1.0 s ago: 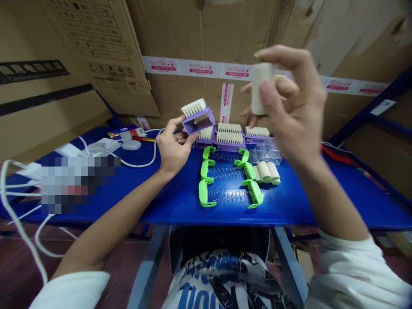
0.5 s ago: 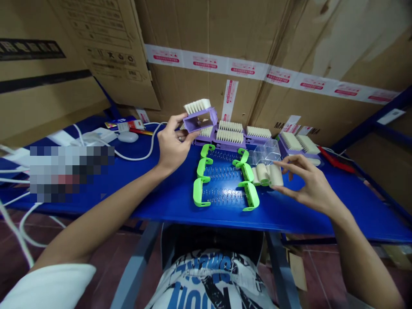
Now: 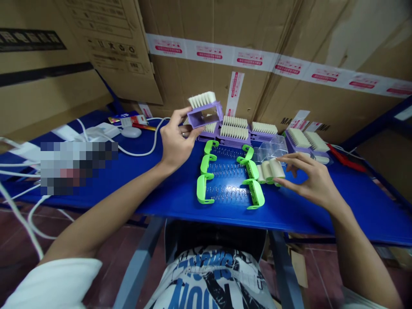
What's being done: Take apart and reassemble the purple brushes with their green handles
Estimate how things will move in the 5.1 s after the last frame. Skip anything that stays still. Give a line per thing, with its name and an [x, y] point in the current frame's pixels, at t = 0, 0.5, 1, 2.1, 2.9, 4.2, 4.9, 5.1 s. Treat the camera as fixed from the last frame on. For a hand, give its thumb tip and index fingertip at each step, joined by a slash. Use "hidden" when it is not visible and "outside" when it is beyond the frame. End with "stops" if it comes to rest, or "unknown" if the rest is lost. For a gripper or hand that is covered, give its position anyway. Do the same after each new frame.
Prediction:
purple brush with white bristles: [205, 111] [209, 108] [223, 125] [270, 133] [265, 135] stops
left hand: [207, 128]/[193, 110] [206, 124]/[197, 112] [201, 122]/[213, 137] [190, 132]/[187, 121] [186, 134]/[186, 122] [189, 134]/[185, 121] stops
right hand: [275, 176]/[275, 162] [286, 170]/[284, 161] [210, 148]/[208, 85] [278, 135]/[271, 129] [273, 137]/[267, 132] [274, 139]/[263, 134] stops

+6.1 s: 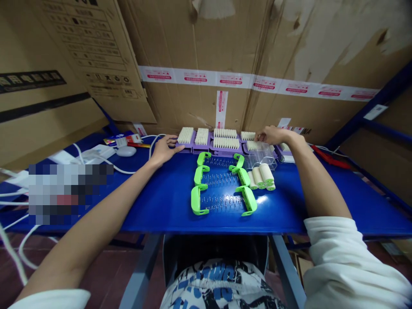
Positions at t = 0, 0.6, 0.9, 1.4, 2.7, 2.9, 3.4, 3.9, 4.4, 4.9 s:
clear plastic cover: hidden hidden hidden hidden [266, 159] [266, 159] [266, 159] [289, 165] [281, 166] [279, 166]
left hand: [186, 148]/[178, 139] [188, 148]/[178, 139] [186, 147]/[179, 139] [186, 148]/[179, 139] [185, 147]/[180, 139] [184, 137]/[181, 126] [252, 168]/[258, 150] [245, 165]/[251, 147] [249, 162]/[252, 144] [255, 163]/[255, 145]
right hand: [266, 144]/[254, 144] [263, 146]/[253, 143] [263, 146]/[258, 142] [265, 144]/[255, 142] [293, 169]/[291, 157] [301, 173]/[306, 164] [275, 169]/[268, 147] [289, 169]/[281, 159] [277, 173]/[267, 165] [275, 173]/[267, 160]

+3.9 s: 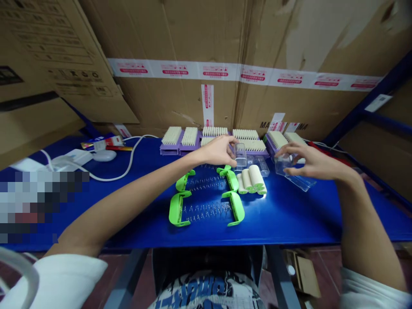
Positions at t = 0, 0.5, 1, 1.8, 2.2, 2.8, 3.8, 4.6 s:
clear plastic cover: [301, 181] [301, 181] [301, 181] [301, 181] [301, 181] [301, 181] [265, 120] [287, 135]
clear plastic cover: [283, 164] [276, 165] [274, 165] [274, 150] [260, 156] [258, 157] stops
left hand: [234, 166]/[241, 145] [239, 164]/[242, 142] [245, 164]/[245, 144] [237, 159]/[239, 139] [240, 165]/[241, 145] [244, 168]/[242, 149] [168, 132]/[171, 129] [169, 141]/[172, 135]
right hand: [282, 170]/[274, 159] [271, 174]/[260, 165] [268, 173]/[260, 159] [273, 163]/[268, 140] [259, 166]/[251, 144] [256, 162]/[249, 152] [269, 122]/[286, 107] [293, 129]/[296, 129]

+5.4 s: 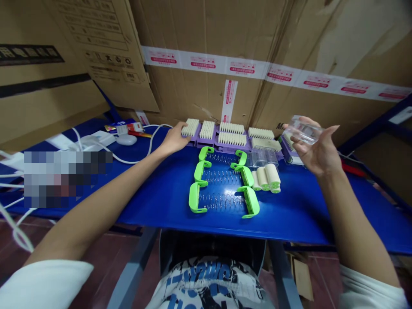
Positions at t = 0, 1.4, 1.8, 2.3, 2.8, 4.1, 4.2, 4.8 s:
purple brush with white bristles: [290, 148] [290, 148] [294, 144] [297, 108] [190, 115] [195, 112] [197, 114] [216, 140]
white lint roller: hidden hidden hidden hidden [244, 121] [223, 115] [225, 116] hidden
green handle with spring: hidden hidden hidden [277, 93] [177, 120] [175, 119] [178, 121] [184, 131]
clear plastic cover: [305, 131] [313, 137] hidden hidden hidden hidden hidden hidden
clear plastic cover: hidden [298, 161] [298, 157] [299, 147] [242, 122] [282, 163] stops
left hand: [189, 138]/[189, 126] [191, 139]/[182, 121] [192, 139]/[186, 122] [216, 142]/[209, 101] [200, 128]/[200, 107] [191, 119]/[187, 104] [194, 121]/[188, 106] [216, 161]/[218, 122]
right hand: [327, 119]/[297, 119] [305, 134]/[306, 129] [281, 151]/[293, 143] [292, 129]/[313, 97] [234, 141]/[241, 104] [284, 178]/[284, 145] [281, 177]/[285, 143] [233, 165]/[229, 102]

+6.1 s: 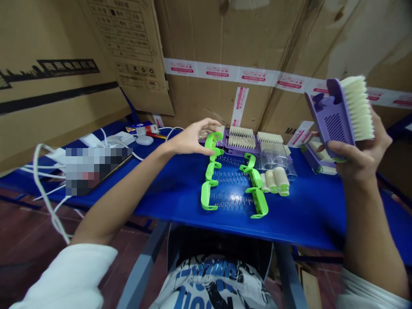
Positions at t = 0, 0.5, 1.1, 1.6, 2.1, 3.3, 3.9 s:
purple brush with white bristles: [282, 128] [298, 128] [257, 126] [224, 112] [221, 114] [209, 117] [213, 123]
white lint roller: hidden hidden [277, 153] [232, 133] [230, 140] [339, 152] [286, 186]
green handle with spring: [212, 143] [214, 163] stops
left hand: [213, 157]/[220, 129] [216, 174]/[227, 148] [234, 144]/[231, 125] [220, 143]/[216, 110] [219, 147]/[218, 120] [205, 126]/[198, 113] [208, 133]/[202, 119]

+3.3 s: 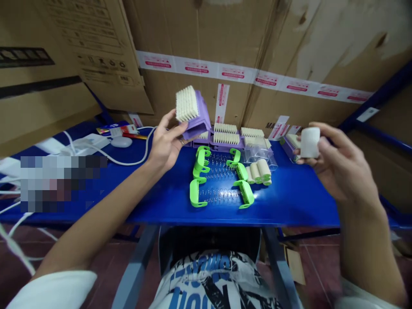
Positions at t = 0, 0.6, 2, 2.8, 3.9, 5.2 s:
purple brush with white bristles: [192, 113] [199, 120] [233, 127] [286, 143] [278, 144] [278, 144]
purple brush with white bristles: [292, 146] [292, 146] [292, 146] hidden [293, 143] [288, 98]
white lint roller: [310, 142] [273, 176] hidden [273, 176] stops
clear plastic cover: [303, 158] [303, 158] [303, 158] hidden hidden [311, 124]
left hand: [188, 123]/[180, 110] [193, 130]/[184, 115] [216, 145]/[201, 135] [176, 133]/[169, 123] [186, 139]/[174, 125] [202, 138]/[198, 112]
right hand: [310, 144]/[309, 130] [271, 185]/[271, 172] [232, 152]/[233, 113] [284, 156]/[280, 139] [281, 154]/[279, 139] [271, 135]/[294, 99]

